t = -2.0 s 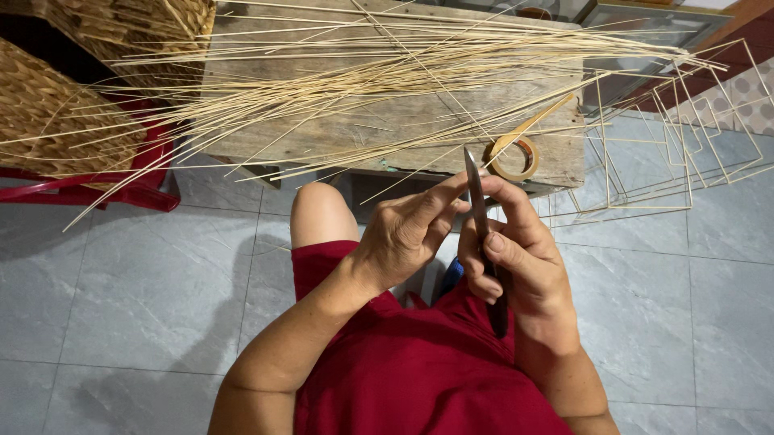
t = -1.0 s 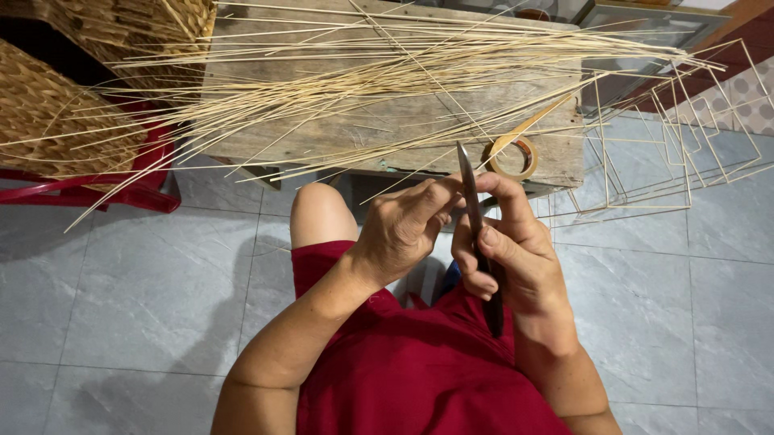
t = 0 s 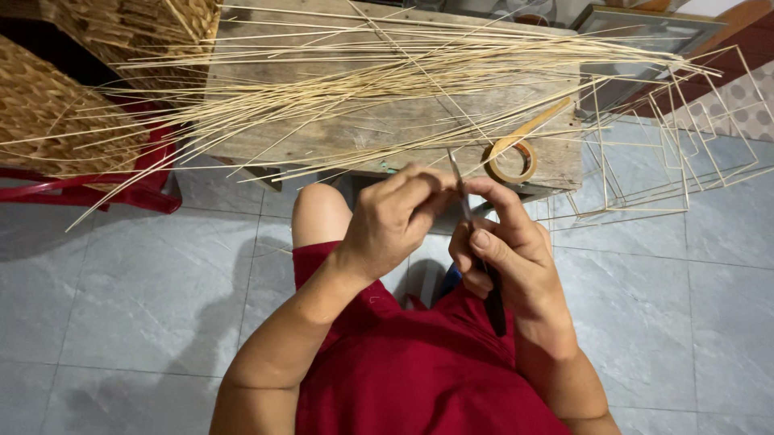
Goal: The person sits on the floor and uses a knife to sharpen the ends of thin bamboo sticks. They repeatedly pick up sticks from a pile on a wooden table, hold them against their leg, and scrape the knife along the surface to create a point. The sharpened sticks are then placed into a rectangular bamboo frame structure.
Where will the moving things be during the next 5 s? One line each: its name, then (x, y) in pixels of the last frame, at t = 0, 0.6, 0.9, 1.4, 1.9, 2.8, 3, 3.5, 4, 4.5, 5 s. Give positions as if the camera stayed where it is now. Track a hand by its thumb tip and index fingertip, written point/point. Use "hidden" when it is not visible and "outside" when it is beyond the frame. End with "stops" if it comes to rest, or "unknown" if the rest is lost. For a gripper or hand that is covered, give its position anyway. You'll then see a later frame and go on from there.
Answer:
black-handled knife: (472, 227) (443, 217) (432, 219) (508, 168) (568, 145) (601, 190) (540, 187) (475, 204) (458, 222) (478, 150) (459, 96)
thin bamboo stick: (568, 205) (543, 153) (544, 141) (483, 164) (371, 152) (332, 79) (363, 86) (344, 94) hidden hidden hidden
thin bamboo stick: (421, 69) (421, 69) (421, 69) (421, 69) (421, 69) (421, 69) (421, 69) (421, 69) (421, 69) (421, 69) (384, 28)
small bunch of bamboo sticks: (422, 140) (422, 140) (422, 140) (422, 140) (422, 140) (422, 140) (422, 140) (422, 140) (422, 140) (426, 134) (424, 121)
left hand: (445, 194)/(451, 183) (432, 191)/(418, 182) (412, 197)/(398, 192) (324, 212)/(322, 213) (163, 203)/(159, 212) (185, 173)/(176, 178) (223, 149)/(220, 150) (199, 130)/(199, 132) (325, 139)/(333, 132) (418, 176)/(418, 147) (411, 143)/(409, 137)
right hand: (477, 233)/(467, 184) (438, 234)/(448, 177) (425, 236)/(445, 177) (507, 183)/(540, 137) (559, 150)/(603, 107) (594, 165)/(612, 151) (527, 168)/(526, 153) (457, 190)/(453, 179) (445, 200)/(443, 190) (464, 139)/(469, 129) (452, 92)/(452, 89)

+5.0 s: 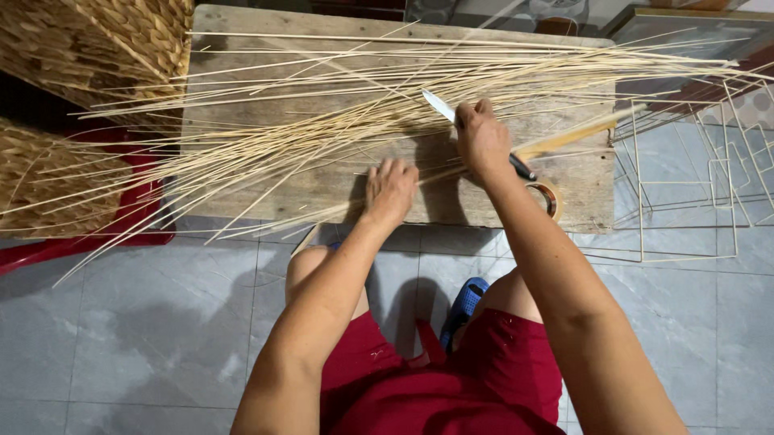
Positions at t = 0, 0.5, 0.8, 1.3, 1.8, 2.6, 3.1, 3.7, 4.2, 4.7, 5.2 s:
black-handled knife: (472, 130) (456, 129) (473, 143) (485, 178) (484, 183) (483, 181) (483, 173) (475, 175) (465, 186) (456, 183) (456, 183)
rectangular bamboo frame: (686, 181) (686, 181) (686, 181) (686, 181) (686, 181) (678, 222) (704, 287) outside outside (656, 331) (455, 251)
small bunch of bamboo sticks: (432, 178) (427, 171) (420, 187) (364, 199) stops
left hand: (416, 185)/(413, 179) (408, 165)/(402, 150) (452, 196)/(449, 172) (466, 202)/(460, 183) (466, 202)/(462, 185) (466, 198)/(464, 171) (468, 191)/(468, 170) (460, 193)/(461, 173) (468, 191)/(470, 164) (358, 168)/(211, 72) (35, 433)/outside
right hand: (463, 126)/(463, 122) (451, 135)/(453, 118) (459, 134)/(449, 131) (557, 172)/(567, 159) (633, 214)/(641, 207) (645, 220)/(655, 212) (691, 281)/(702, 272) outside outside unknown

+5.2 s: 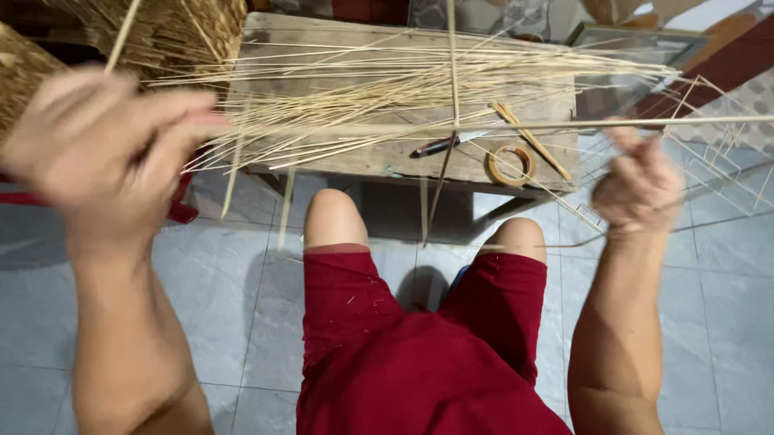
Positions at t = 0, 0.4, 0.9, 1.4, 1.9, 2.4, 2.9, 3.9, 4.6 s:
roll of brown tape: (509, 164) (509, 164) (509, 164) (509, 164) (491, 174) (574, 193) (595, 214) (576, 213) (566, 205)
rectangular bamboo frame: (441, 145) (378, 183) (333, 192) (345, 197) (382, 188) (416, 198) (445, 199) (428, 182) (428, 182)
flat bamboo piece: (532, 141) (532, 141) (516, 135) (507, 135) (512, 141) stops
left hand: (197, 120)/(185, 98) (178, 208)/(147, 186) (132, 257)/(107, 240) (150, 273)/(119, 250) (199, 221)/(163, 199) (270, 204)/(243, 176) (322, 195)/(298, 177) (253, 254)/(235, 236) (325, 322)/(324, 299)
right hand: (661, 138)/(612, 130) (528, 175)/(521, 180) (518, 171)/(525, 168) (500, 123)/(504, 112) (490, 192)/(490, 185) (605, 189)/(589, 185) (636, 220)/(617, 234) (612, 223)/(599, 229) (603, 213)/(590, 224)

